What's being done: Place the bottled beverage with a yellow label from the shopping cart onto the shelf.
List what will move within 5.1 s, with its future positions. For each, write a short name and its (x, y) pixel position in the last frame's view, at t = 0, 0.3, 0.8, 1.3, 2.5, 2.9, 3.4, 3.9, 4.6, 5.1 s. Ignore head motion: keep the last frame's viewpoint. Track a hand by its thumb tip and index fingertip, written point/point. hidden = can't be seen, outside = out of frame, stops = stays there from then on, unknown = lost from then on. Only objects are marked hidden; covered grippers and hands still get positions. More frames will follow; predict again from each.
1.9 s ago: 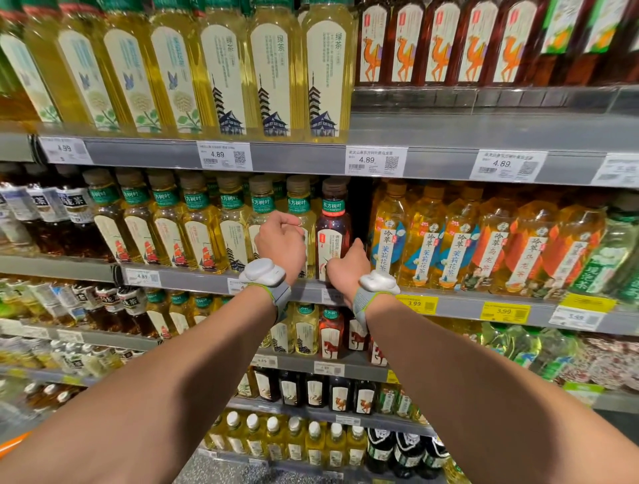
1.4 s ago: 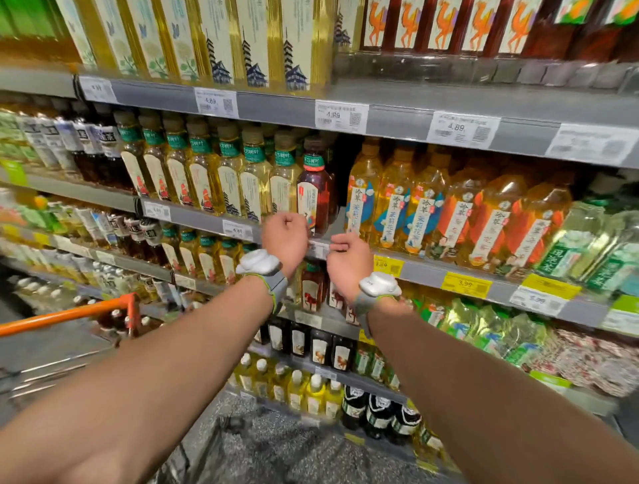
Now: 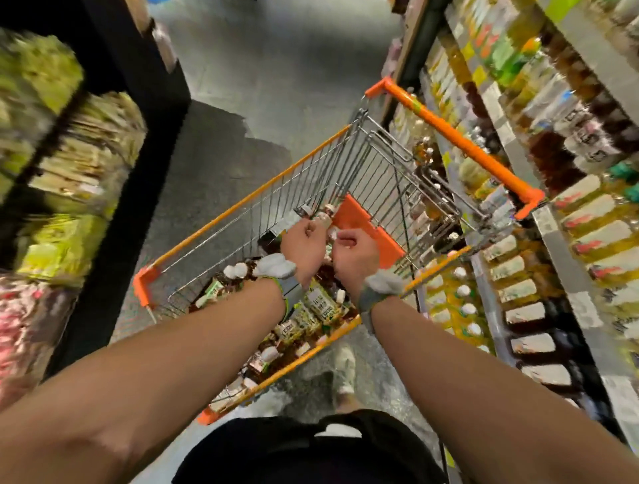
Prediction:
yellow-label tea bottle: hidden (286, 328) (286, 328) (286, 325) (490, 259) outside outside hidden hidden hidden
yellow-label tea bottle: (323, 302) (323, 302) (323, 302) (320, 298) (546, 287) outside hidden hidden hidden hidden
left hand: (319, 225)/(321, 238) (290, 243)/(295, 247) (279, 279)/(272, 271) (295, 290)/(281, 284) (494, 249)/(475, 256) outside outside unknown
right hand: (340, 244)/(335, 236) (314, 246)/(312, 237) (298, 278)/(304, 262) (299, 289)/(305, 269) (560, 280)/(553, 294) outside outside unknown

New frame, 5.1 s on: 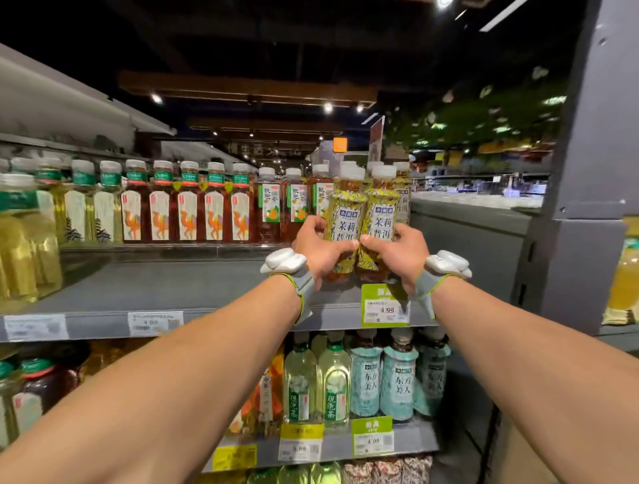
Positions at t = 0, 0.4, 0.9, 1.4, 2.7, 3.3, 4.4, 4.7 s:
yellow-label tea bottle: (344, 224) (355, 234) (389, 233) (402, 234) stops
yellow-label tea bottle: (378, 224) (390, 234) (425, 234) (438, 232) stops
left hand: (358, 242)/(329, 227) (370, 250)/(338, 244) (408, 251)/(368, 242) (422, 253)/(380, 244) (356, 284)/(354, 291) outside unknown
right hand: (359, 238)/(372, 234) (371, 254)/(398, 247) (411, 254)/(442, 251) (431, 258)/(451, 254) (409, 281)/(423, 278) outside unknown

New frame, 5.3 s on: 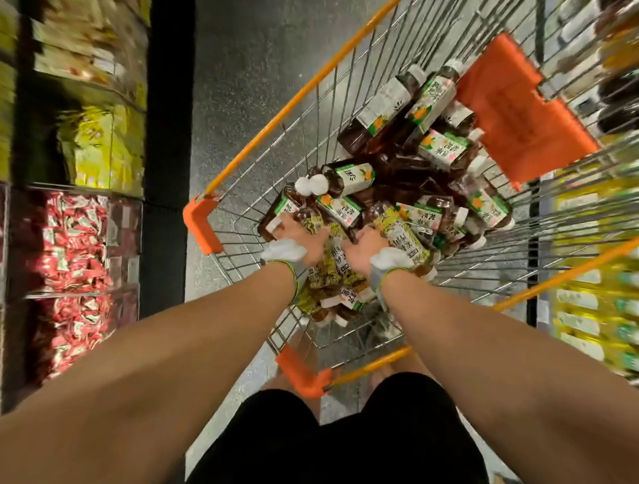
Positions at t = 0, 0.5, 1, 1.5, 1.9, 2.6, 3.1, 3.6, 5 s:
yellow-label tea bottle: (313, 245) (318, 255) (390, 197) outside outside hidden hidden hidden hidden
yellow-label tea bottle: (340, 254) (345, 254) (443, 225) outside outside hidden hidden hidden hidden
left hand: (327, 230)/(287, 218) (329, 236)/(287, 222) (432, 176)/(390, 150) outside unknown
right hand: (340, 239)/(356, 242) (335, 247)/(354, 249) (438, 210)/(444, 220) outside outside unknown

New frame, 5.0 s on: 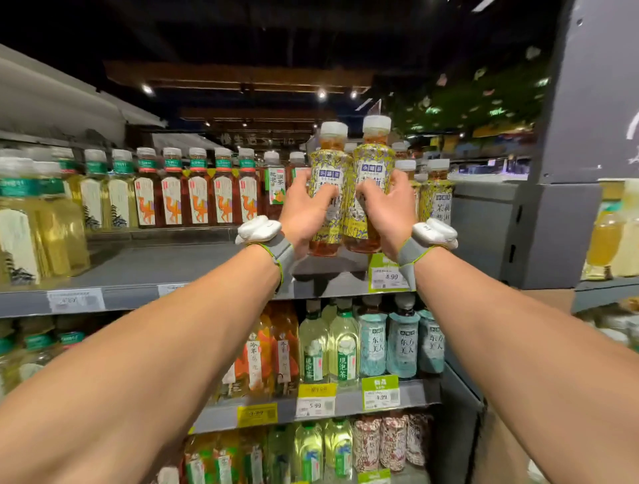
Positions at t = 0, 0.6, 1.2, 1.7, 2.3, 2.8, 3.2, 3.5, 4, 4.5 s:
yellow-label tea bottle: (327, 190) (321, 214) (346, 214) (370, 207) (369, 210) (369, 198) stops
yellow-label tea bottle: (369, 186) (356, 210) (382, 207) (417, 185) (452, 197) (453, 198) (442, 204) (437, 206) (441, 207) (447, 205)
left hand: (340, 184)/(319, 171) (337, 208)/(303, 195) (360, 215)/(344, 206) (386, 213)/(362, 205) (386, 208)/(349, 195) (405, 206)/(412, 172) (405, 213)/(410, 180) (403, 215)/(409, 179) (406, 212)/(409, 177) (421, 216)/(423, 202)
right hand: (357, 180)/(380, 174) (341, 205)/(373, 191) (364, 213)/(401, 190) (400, 184)/(435, 160) (434, 195)/(470, 174) (439, 200)/(470, 181) (429, 209)/(459, 190) (424, 213)/(455, 192) (426, 215)/(457, 199) (430, 216)/(461, 199)

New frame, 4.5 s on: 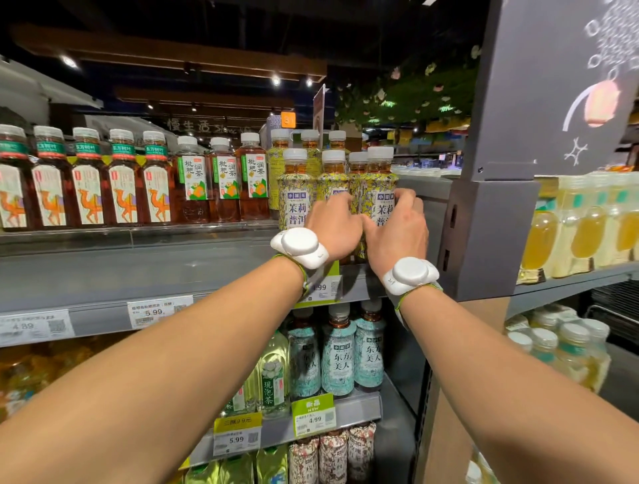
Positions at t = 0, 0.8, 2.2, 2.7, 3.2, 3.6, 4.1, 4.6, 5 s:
left hand: (350, 216)/(355, 199) (344, 235)/(359, 223) unknown
right hand: (362, 215)/(395, 195) (379, 236)/(382, 226) unknown

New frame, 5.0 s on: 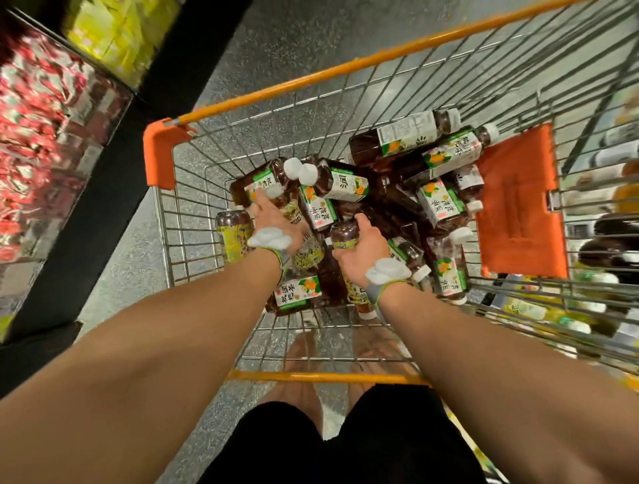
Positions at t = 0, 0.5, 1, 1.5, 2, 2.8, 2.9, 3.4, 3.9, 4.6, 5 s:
yellow-label tea bottle: (298, 234) (352, 212) outside outside hidden hidden hidden hidden hidden hidden hidden
yellow-label tea bottle: (353, 267) (409, 247) outside outside outside outside outside hidden hidden hidden hidden
left hand: (307, 224)/(255, 192) (380, 199)/(349, 136) outside unknown
right hand: (334, 250)/(358, 214) (390, 210)/(444, 178) outside unknown

